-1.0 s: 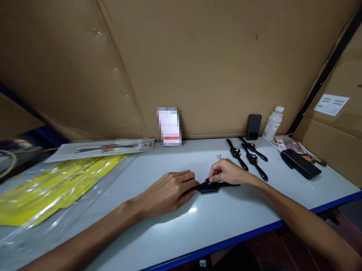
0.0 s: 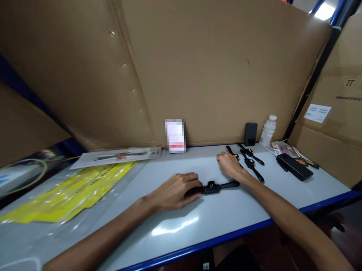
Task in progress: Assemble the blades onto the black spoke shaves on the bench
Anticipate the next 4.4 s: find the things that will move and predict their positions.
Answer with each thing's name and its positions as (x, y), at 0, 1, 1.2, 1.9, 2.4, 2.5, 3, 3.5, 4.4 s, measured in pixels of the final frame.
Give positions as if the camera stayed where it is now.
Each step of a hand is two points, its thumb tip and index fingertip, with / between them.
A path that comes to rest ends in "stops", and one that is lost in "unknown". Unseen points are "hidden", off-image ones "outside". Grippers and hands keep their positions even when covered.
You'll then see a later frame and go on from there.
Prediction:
right hand: (219, 163)/(217, 164) (211, 183)/(211, 184) (211, 183)/(211, 185) (211, 182)/(208, 185) (210, 184)/(209, 186) (210, 186)/(209, 186) (211, 180)/(214, 183) (209, 184)/(208, 185) (213, 181)/(216, 181)

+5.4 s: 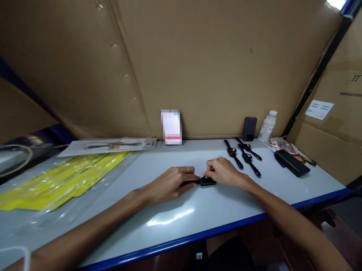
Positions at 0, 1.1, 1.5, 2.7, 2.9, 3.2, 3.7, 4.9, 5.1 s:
left hand: (194, 182)/(201, 183) (194, 181)/(201, 182) (194, 182)/(200, 182) (194, 182)/(201, 182) (194, 182)/(202, 180) (193, 179)/(199, 178) (193, 180)/(193, 183) (192, 179)/(202, 173) (192, 179)/(199, 175)
right hand: (205, 173)/(209, 176) (208, 172)/(210, 179) (209, 173)/(211, 181) (207, 173)/(212, 179) (210, 170)/(214, 175) (221, 176)/(214, 174) stops

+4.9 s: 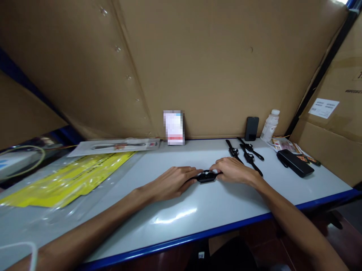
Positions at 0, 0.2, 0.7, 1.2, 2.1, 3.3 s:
left hand: (194, 179)/(204, 173) (194, 179)/(201, 175) (192, 178)/(195, 182) (195, 178)/(196, 182) (195, 178)/(206, 173) (193, 173)/(196, 172)
right hand: (221, 175)/(212, 176) (220, 175)/(213, 176) (221, 175)/(215, 178) (219, 175)/(214, 177) (206, 173)/(206, 172) (261, 125)/(265, 117)

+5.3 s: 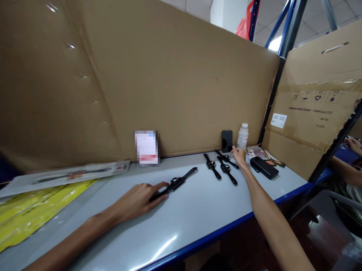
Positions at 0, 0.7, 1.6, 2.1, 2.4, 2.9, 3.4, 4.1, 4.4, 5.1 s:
black spoke shave: (176, 184) (176, 184) (176, 184) (175, 183) (175, 184) (177, 183) (181, 182) (199, 166) (198, 168) (195, 167)
black spoke shave: (211, 166) (211, 166) (211, 166) (211, 166) (211, 166) (211, 166) (211, 166) (211, 161) (211, 165) (202, 165)
black spoke shave: (226, 169) (226, 169) (226, 169) (226, 169) (226, 169) (226, 169) (226, 169) (226, 169) (226, 171) (206, 174)
black spoke shave: (225, 158) (225, 158) (225, 158) (225, 158) (225, 158) (225, 158) (225, 159) (229, 149) (229, 146) (220, 147)
left hand: (165, 193)/(168, 185) (166, 193)/(168, 186) (166, 192)/(168, 186) (166, 192)/(168, 185) (166, 193)/(168, 185) (166, 192)/(168, 186) (174, 187)/(174, 176) (218, 175)/(214, 160) (234, 174)/(229, 166) (208, 180)/(209, 167)
right hand: (233, 144)/(230, 151) (226, 140)/(223, 152) (226, 147)/(224, 155) (227, 147)/(225, 155) (235, 142)/(229, 151) (229, 149)/(228, 154) (224, 159)/(227, 159) (230, 150)/(231, 150) (230, 146)/(231, 147) (222, 145)/(226, 149)

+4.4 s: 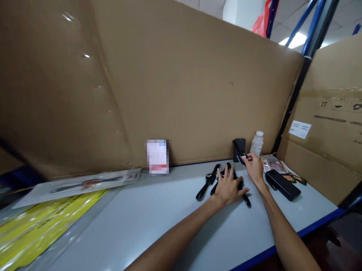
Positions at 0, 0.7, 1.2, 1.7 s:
black spoke shave: (209, 180) (206, 178) (205, 179) (205, 167)
black spoke shave: (223, 176) (213, 177) (215, 178) (214, 170)
black spoke shave: (239, 185) (217, 188) (219, 185) (217, 174)
black spoke shave: (244, 158) (235, 160) (231, 163) (231, 163)
left hand: (249, 190)/(242, 179) (220, 195)/(220, 179) (214, 194)/(217, 184) (210, 179)/(215, 174)
right hand: (244, 157)/(245, 158) (236, 157)/(240, 161) (234, 162)/(234, 162) (234, 164)/(234, 162)

